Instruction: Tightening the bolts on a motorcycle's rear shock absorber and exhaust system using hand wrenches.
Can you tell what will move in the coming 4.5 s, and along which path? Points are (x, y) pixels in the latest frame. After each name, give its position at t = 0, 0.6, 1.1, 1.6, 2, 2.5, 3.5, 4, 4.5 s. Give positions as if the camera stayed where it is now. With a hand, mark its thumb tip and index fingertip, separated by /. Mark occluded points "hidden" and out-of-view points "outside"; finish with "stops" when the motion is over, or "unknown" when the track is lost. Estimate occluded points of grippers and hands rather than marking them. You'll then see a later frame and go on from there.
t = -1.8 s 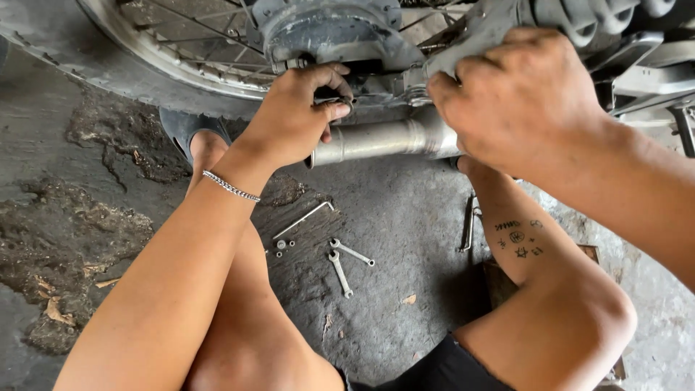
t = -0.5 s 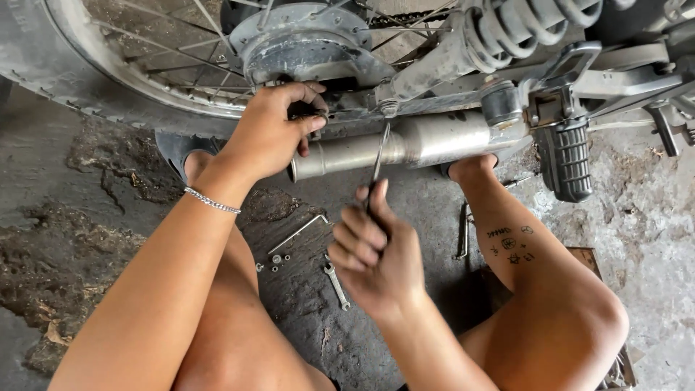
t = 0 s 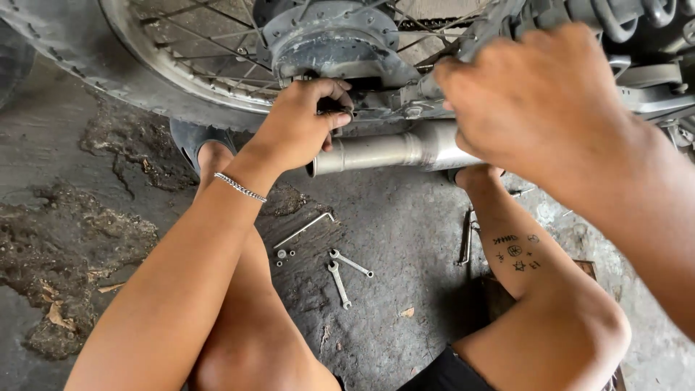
large open-end wrench: hidden hidden hidden (419, 137) (397, 137) (457, 121) (448, 133) (444, 137) (414, 140)
right hand: (485, 93)/(499, 106) (364, 101)/(404, 107) (449, 129)/(455, 96) (426, 151)/(427, 154) (389, 149)/(390, 149) (471, 120)/(475, 122) (389, 96)/(428, 115) (455, 150)/(464, 148) (424, 156)/(411, 156)

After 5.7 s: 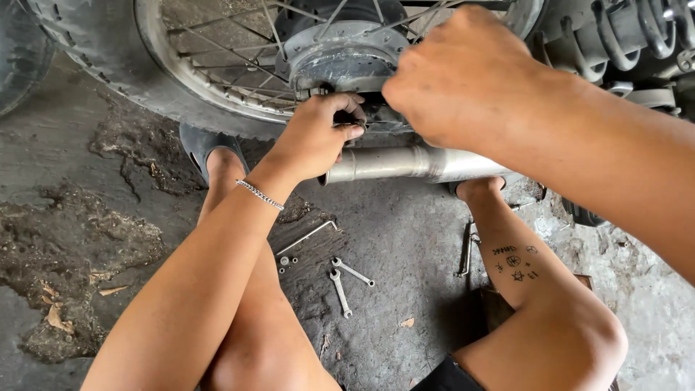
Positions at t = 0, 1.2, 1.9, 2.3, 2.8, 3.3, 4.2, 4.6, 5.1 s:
large open-end wrench: hidden hidden hidden (444, 144) (435, 133) (433, 140) (438, 142) stops
right hand: (436, 93)/(459, 120) (410, 137)/(438, 152) (436, 123)/(485, 161) (460, 151)/(474, 183) (465, 160)/(480, 178) (448, 145)/(467, 175) (454, 150)/(468, 162) (439, 151)/(465, 158) (445, 144)/(461, 156)

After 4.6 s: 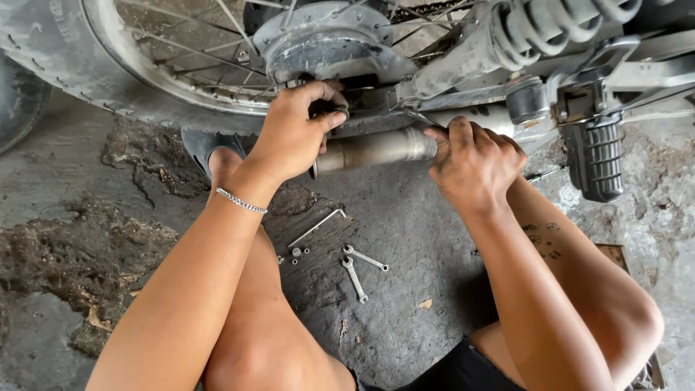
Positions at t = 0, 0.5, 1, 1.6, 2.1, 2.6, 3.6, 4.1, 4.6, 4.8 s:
large open-end wrench: (427, 122) (431, 119) (428, 119) (423, 117) (413, 223) (484, 177) hidden outside outside outside
small metal bracket with bolt: (335, 110) (334, 107) (335, 110) (335, 103) (347, 110) (364, 167) (361, 131) (363, 128) (384, 126) (379, 128)
left hand: (344, 117)/(346, 107) (347, 115)/(348, 106) (344, 117)/(346, 109) (345, 111)/(344, 105) (353, 122)/(353, 113) (371, 184)/(380, 179) (371, 144)/(375, 132) (373, 143)/(376, 124) (395, 140)/(399, 126) (392, 140)/(395, 129)
right hand: (427, 132)/(459, 136) (435, 123)/(456, 133) (436, 121)/(459, 137) (427, 120)/(446, 137) (416, 230)/(437, 235) (375, 283)/(373, 280) unknown

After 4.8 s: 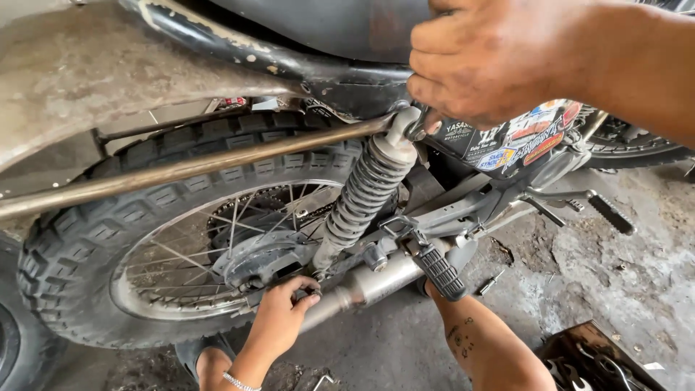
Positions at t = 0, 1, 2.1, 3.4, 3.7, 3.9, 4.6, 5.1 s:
large open-end wrench: (421, 123) (442, 113) (445, 126) (448, 133) (443, 132) (614, 82) outside outside
small metal bracket with bolt: (307, 292) (294, 293) (291, 281) (287, 266) (306, 283) (308, 293) (282, 326) (274, 349)
left hand: (317, 298)/(321, 289) (302, 299)/(305, 290) (300, 287)/(303, 277) (296, 272)/(295, 265) (314, 289)/(320, 281) (317, 297)/(323, 289) (290, 335)/(296, 320) (291, 356)/(290, 334)
right hand: (429, 95)/(430, 77) (420, 145)/(482, 98) (425, 138)/(471, 131) (437, 146)/(471, 145) (422, 144)/(474, 142) (590, 106)/(613, 95) outside outside

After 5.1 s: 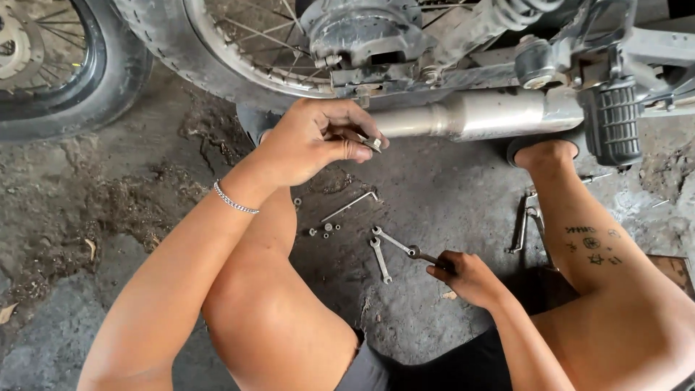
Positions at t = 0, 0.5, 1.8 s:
large open-end wrench: (434, 260) (435, 257) (604, 262)
small metal bracket with bolt: (361, 139) (350, 131) (99, 361)
left hand: (377, 154)/(383, 131) (354, 139)/(362, 123) (99, 369)/(94, 352)
right hand: (431, 270)/(440, 275) (431, 267)/(439, 274) (596, 265)/(590, 288)

